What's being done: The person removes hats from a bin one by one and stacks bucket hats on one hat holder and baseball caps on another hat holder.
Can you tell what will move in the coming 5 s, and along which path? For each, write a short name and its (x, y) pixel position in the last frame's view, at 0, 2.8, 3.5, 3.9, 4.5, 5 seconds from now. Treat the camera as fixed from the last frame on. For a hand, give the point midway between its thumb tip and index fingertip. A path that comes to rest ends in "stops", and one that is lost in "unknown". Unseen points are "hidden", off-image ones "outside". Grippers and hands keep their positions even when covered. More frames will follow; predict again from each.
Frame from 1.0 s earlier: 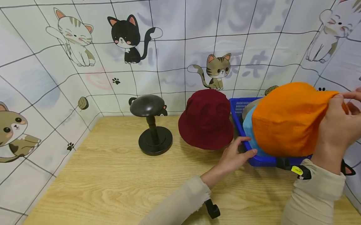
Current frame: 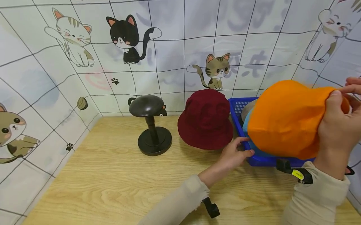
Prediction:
orange bucket hat: (289, 119) (272, 115) (225, 104) (213, 104) (210, 105) (207, 107)
left hand: (257, 145) (225, 120) (190, 108) (182, 107) stops
right hand: (340, 85) (319, 100) (265, 93) (251, 92) (244, 98) (239, 101)

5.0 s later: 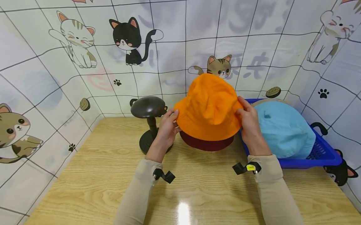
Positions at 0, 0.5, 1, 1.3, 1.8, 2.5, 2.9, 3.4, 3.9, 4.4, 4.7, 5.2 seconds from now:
orange bucket hat: (209, 108) (209, 110) (209, 111) (210, 108) (210, 109) (209, 113) (209, 113) (210, 108) (209, 112) (209, 115) (208, 118) (208, 118)
left hand: (182, 110) (183, 110) (184, 112) (183, 111) (184, 112) (184, 116) (184, 117) (182, 110) (185, 113) (187, 119) (187, 121) (185, 118)
right hand: (241, 102) (239, 105) (238, 107) (240, 104) (237, 109) (235, 113) (236, 113) (238, 106) (234, 113) (230, 119) (229, 124) (234, 123)

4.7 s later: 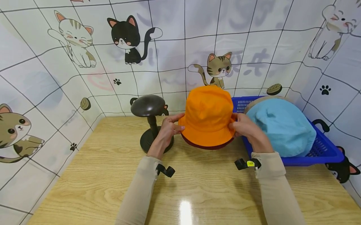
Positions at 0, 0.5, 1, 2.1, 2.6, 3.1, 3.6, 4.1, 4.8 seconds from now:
left hand: (187, 120) (185, 117) (185, 118) (185, 116) (193, 113) (230, 134) (256, 150) (258, 145) (258, 145)
right hand: (229, 122) (234, 122) (234, 126) (235, 117) (241, 108) (270, 111) (290, 122) (291, 124) (303, 107)

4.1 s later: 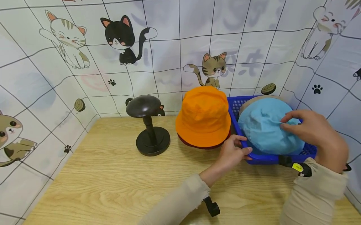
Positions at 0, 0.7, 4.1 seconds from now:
light blue bucket hat: (271, 126) (274, 127) (266, 117)
left hand: (253, 144) (253, 144) (231, 129)
right hand: (285, 123) (296, 107) (306, 100)

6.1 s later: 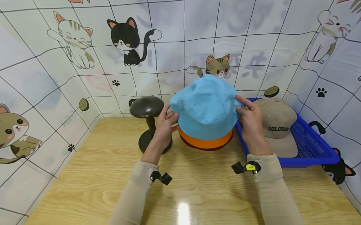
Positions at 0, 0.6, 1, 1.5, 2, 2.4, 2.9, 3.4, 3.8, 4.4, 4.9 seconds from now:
light blue bucket hat: (206, 108) (208, 107) (208, 109) (210, 106) (209, 107) (209, 109) (209, 112) (208, 115) stops
left hand: (180, 107) (181, 108) (177, 105) (182, 107) (183, 110) (184, 111) (184, 115) (185, 118) stops
right hand: (239, 101) (240, 105) (239, 106) (240, 103) (238, 107) (237, 108) (236, 114) (234, 118) stops

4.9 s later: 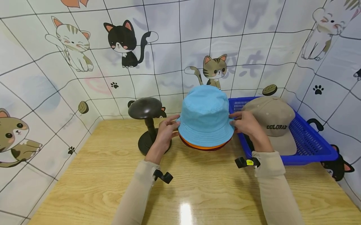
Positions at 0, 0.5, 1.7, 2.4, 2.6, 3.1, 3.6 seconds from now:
beige baseball cap: (272, 124) (272, 124) (272, 124) (268, 124) (268, 124) (270, 118) (271, 100)
left hand: (182, 118) (181, 117) (244, 147) (258, 145) stops
right hand: (233, 119) (235, 118) (268, 92) unknown

